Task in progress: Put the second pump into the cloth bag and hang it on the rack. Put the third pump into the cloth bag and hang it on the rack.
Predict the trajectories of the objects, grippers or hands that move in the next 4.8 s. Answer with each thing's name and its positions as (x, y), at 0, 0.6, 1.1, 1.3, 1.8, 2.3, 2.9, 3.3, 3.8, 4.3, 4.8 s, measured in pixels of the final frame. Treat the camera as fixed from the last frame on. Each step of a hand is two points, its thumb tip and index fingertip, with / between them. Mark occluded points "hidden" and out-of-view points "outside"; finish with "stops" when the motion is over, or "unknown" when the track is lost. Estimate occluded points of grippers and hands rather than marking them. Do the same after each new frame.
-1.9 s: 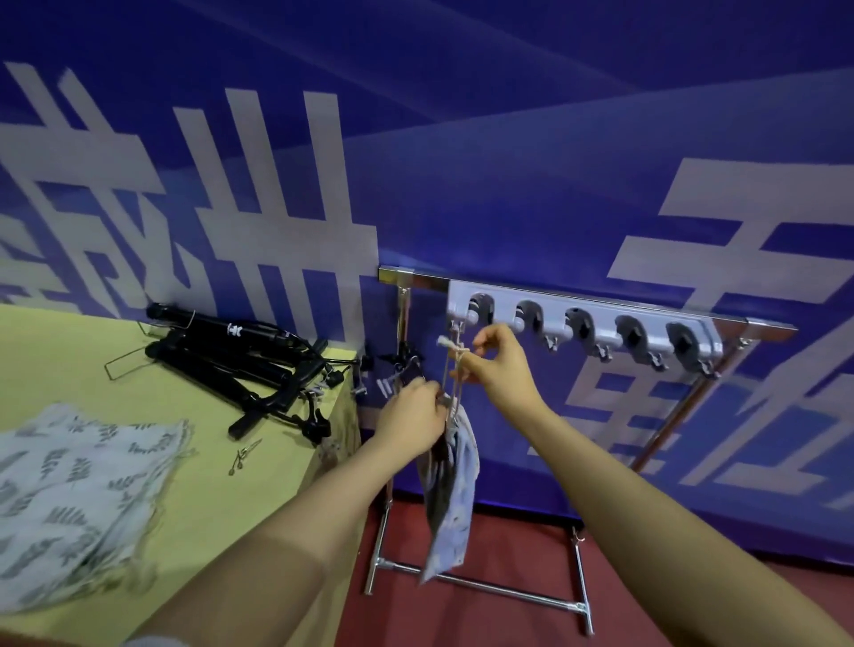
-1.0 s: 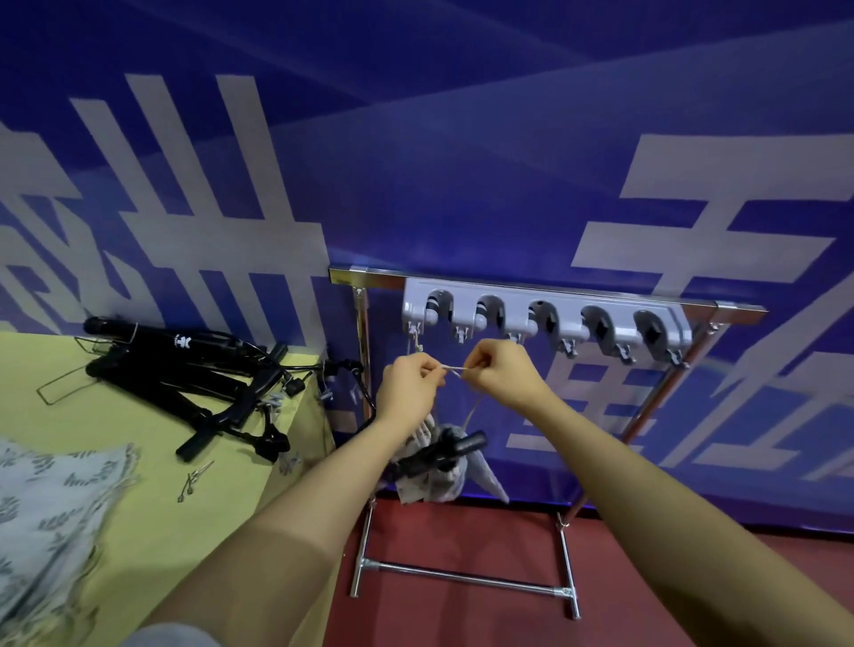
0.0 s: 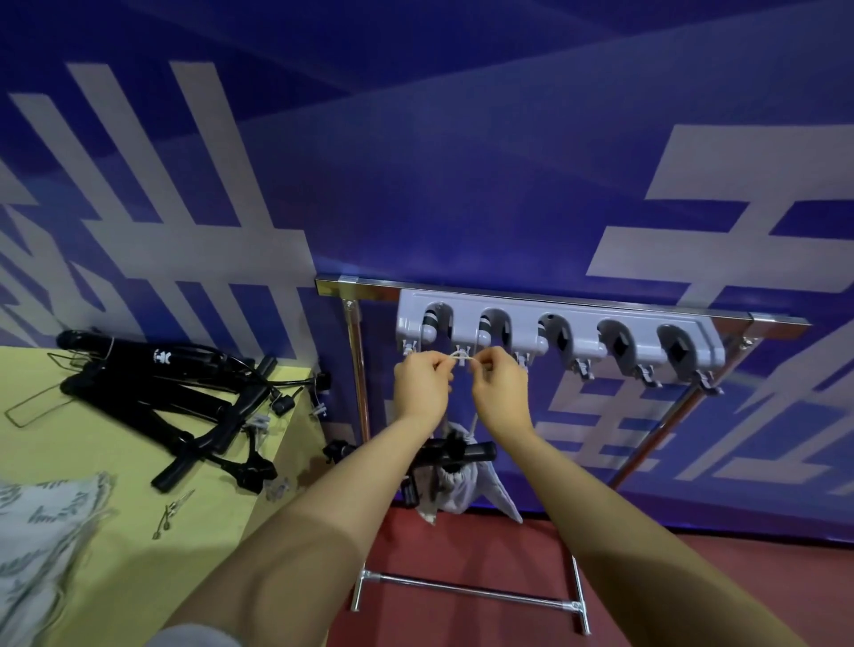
white leaf-print drawstring bag: (37, 547) (37, 547) (37, 547) (37, 547) (50, 581) (48, 595) (88, 526) (92, 539) (76, 554) (78, 540) (176, 497)
small metal inflation needle: (168, 514) (168, 514) (168, 514) (168, 514) (168, 514) (168, 514) (168, 514) (168, 514) (155, 514) (30, 489) hidden
left hand: (447, 357)/(455, 368) (398, 403)/(412, 411) (216, 460)/(234, 462) (109, 494)/(124, 496) (29, 569)/(28, 562) (15, 542)/(24, 534) outside/(10, 432) (22, 531)/(54, 436) (24, 531)/(55, 438) outside outside
right hand: (474, 358)/(471, 365) (461, 399)/(454, 403) (300, 455)/(279, 462) (212, 480)/(193, 483) (65, 536)/(58, 528) (47, 518)/(52, 522) (43, 421)/(47, 420) (174, 494)/(165, 503) (164, 519)/(171, 517) (24, 491)/(28, 493) (15, 473)/(36, 432)

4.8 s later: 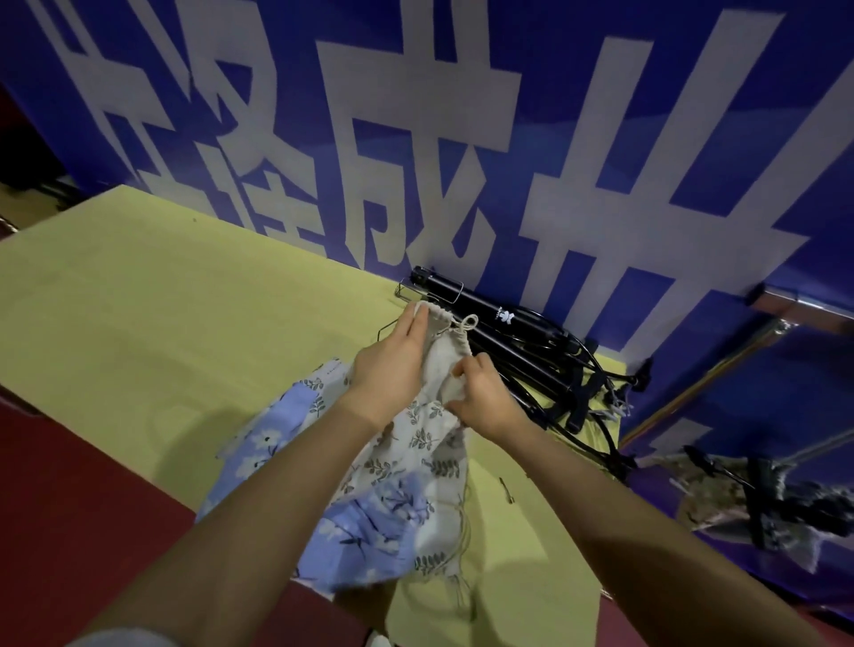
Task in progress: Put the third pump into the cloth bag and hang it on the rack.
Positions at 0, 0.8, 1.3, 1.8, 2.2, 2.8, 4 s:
white leaf-print drawstring bag: (407, 427) (400, 435) (411, 434) (407, 443) (417, 430) (397, 439) (382, 417)
black hand pump: (514, 391) (477, 368) (480, 366) (488, 336) (543, 322) (553, 379) (519, 314)
left hand: (399, 363)/(421, 300) (410, 352)/(417, 326) (418, 349)/(430, 330) (414, 356)/(432, 327) (436, 359)/(439, 308) (424, 374)/(429, 300) (445, 350)/(438, 331)
right hand: (447, 403)/(454, 369) (480, 390)/(496, 361) (473, 381)/(492, 355) (478, 359)/(506, 344) (533, 359)/(543, 315) (550, 400)/(552, 358) (466, 332)/(460, 314)

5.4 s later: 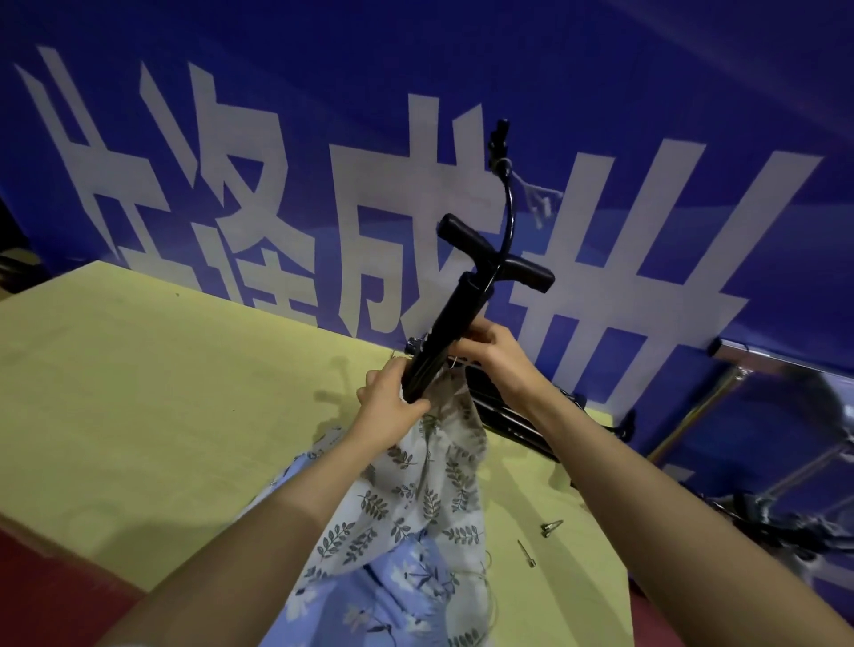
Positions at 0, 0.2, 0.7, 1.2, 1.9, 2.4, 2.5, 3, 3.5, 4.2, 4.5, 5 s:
white leaf-print drawstring bag: (407, 480) (406, 485) (398, 466) (403, 476) (403, 449) (431, 387) (440, 381) (450, 413) (454, 426) (468, 418) (490, 420) (654, 497)
black hand pump: (444, 334) (438, 347) (444, 356) (426, 369) (429, 356) (424, 351) (430, 345) (448, 359) (430, 362) (430, 363) (441, 377) (614, 423)
left hand: (424, 398)/(417, 383) (416, 411)/(415, 369) (409, 364)/(408, 325) (392, 364)/(420, 305) (440, 329)/(417, 313) (416, 298)/(414, 291) (419, 288)/(417, 281) (470, 292)/(405, 233) (498, 314)/(456, 326) (471, 326)/(449, 348) (491, 341)/(466, 356) (727, 371)/(657, 378)
right hand: (443, 345)/(435, 332) (433, 339)/(433, 341) (425, 363)/(437, 352) (410, 390)/(420, 373) (469, 280)/(470, 311) (476, 198)/(465, 239) (474, 187)/(459, 229) (486, 193)/(487, 238) (469, 212)/(473, 252) (494, 217)/(502, 259) (546, 219)/(547, 267) outside

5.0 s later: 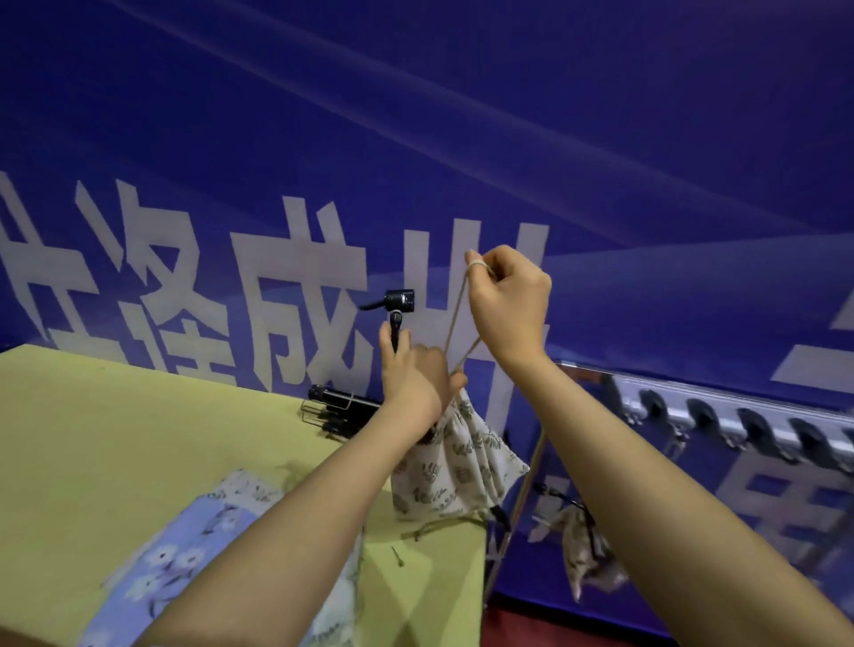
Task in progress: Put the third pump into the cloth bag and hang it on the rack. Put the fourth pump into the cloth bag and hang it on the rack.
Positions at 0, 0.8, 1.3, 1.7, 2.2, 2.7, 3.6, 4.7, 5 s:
white leaf-print drawstring bag: (454, 470) (590, 564) (628, 618) (699, 619) (661, 561) (652, 586) stops
black hand pump: (414, 414) (568, 497) (658, 555) (705, 571) (687, 536) (679, 537) stops
blue floral drawstring bag: (180, 567) (180, 567) (180, 567) (180, 567) (180, 567) (180, 567) (180, 567) (191, 553) (177, 534)
left hand: (463, 362)/(433, 375) (668, 439)/(607, 467) (680, 484)/(673, 489) (708, 481)/(702, 486) (715, 439)/(706, 452) (700, 475)/(693, 476) (424, 507)/(428, 509) (293, 566)/(288, 550) (307, 531)/(294, 511)
right hand: (477, 253)/(486, 290) (686, 344)/(702, 385) (717, 441)/(753, 475) (759, 466)/(779, 475) (748, 441)/(739, 447) (734, 481)/(729, 486) (480, 505)/(473, 509) (307, 555)/(310, 551) (316, 506)/(321, 510)

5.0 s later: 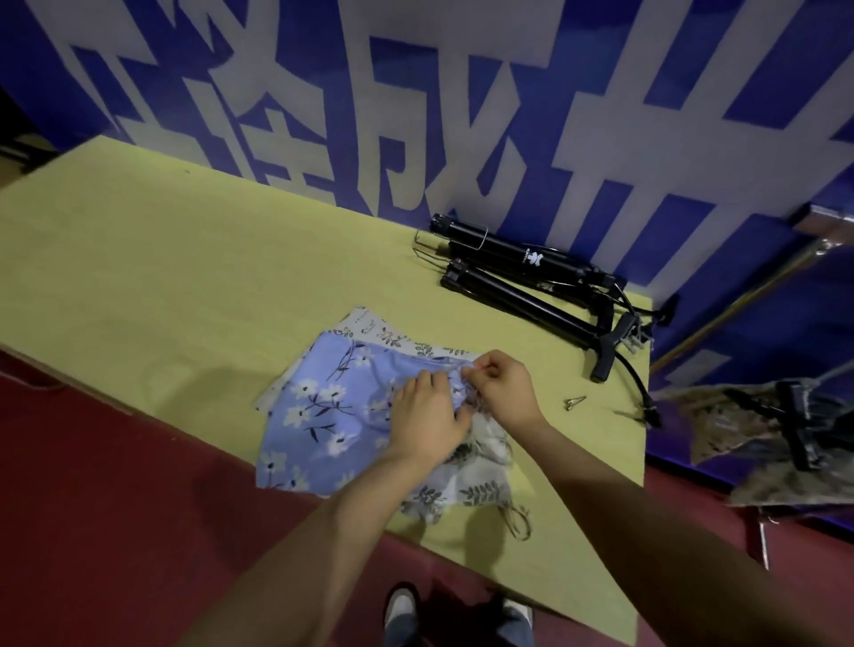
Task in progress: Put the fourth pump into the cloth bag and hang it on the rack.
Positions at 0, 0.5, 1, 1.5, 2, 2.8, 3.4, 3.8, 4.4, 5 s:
blue floral drawstring bag: (354, 414) (370, 394) (371, 391) (384, 395) (388, 398) (392, 393) (412, 397) (414, 403) (412, 393) (412, 391)
black hand pump: (523, 304) (523, 304) (523, 304) (523, 304) (523, 304) (523, 304) (523, 304) (518, 303) (530, 264) (569, 284)
small metal inflation needle: (548, 425) (548, 425) (548, 425) (549, 423) (535, 386) hidden hidden hidden hidden hidden
left hand: (465, 398)/(443, 372) (476, 355)/(468, 345) (475, 371)/(490, 370) (496, 360)/(505, 345) (494, 377)/(507, 349) (461, 319)/(474, 298) (464, 289)/(465, 274) (472, 293)/(467, 268) (463, 288)/(466, 265) (444, 315)/(459, 300)
right hand: (469, 370)/(477, 376) (476, 367)/(481, 357) (508, 364)/(500, 352) (552, 401)/(557, 402) (539, 377)/(539, 381) (486, 329)/(488, 321) (512, 293)/(501, 292) (523, 319)/(528, 296) (532, 279)/(540, 254) (559, 296)/(568, 277)

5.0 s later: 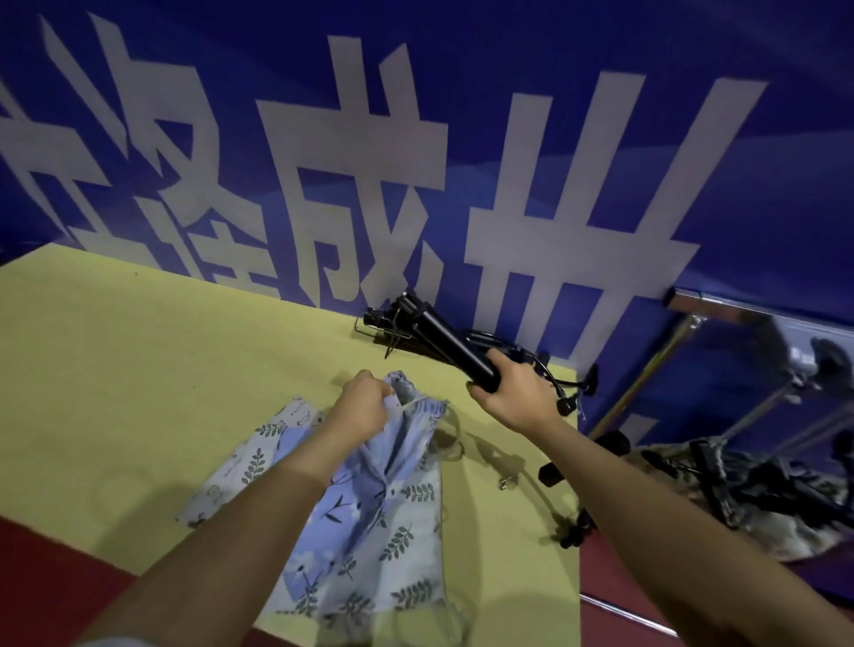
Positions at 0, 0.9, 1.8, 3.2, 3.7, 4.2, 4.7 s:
blue floral drawstring bag: (354, 480) (333, 495) (331, 481) (335, 477) (345, 466) (375, 469) (379, 474)
black hand pump: (478, 368) (461, 401) (464, 394) (396, 292) (385, 287) (401, 297) (411, 330)
left hand: (368, 404)/(385, 388) (344, 421)/(361, 381) (346, 407)/(366, 351) (378, 362)/(362, 353) (370, 357)/(353, 356) (380, 372)/(364, 349) (352, 377)/(351, 377)
right hand: (469, 380)/(478, 361) (460, 420)/(463, 399) (459, 396)/(451, 376) (407, 390)/(414, 389) (414, 372)/(415, 370) (381, 331)/(385, 324) (389, 355)/(405, 358)

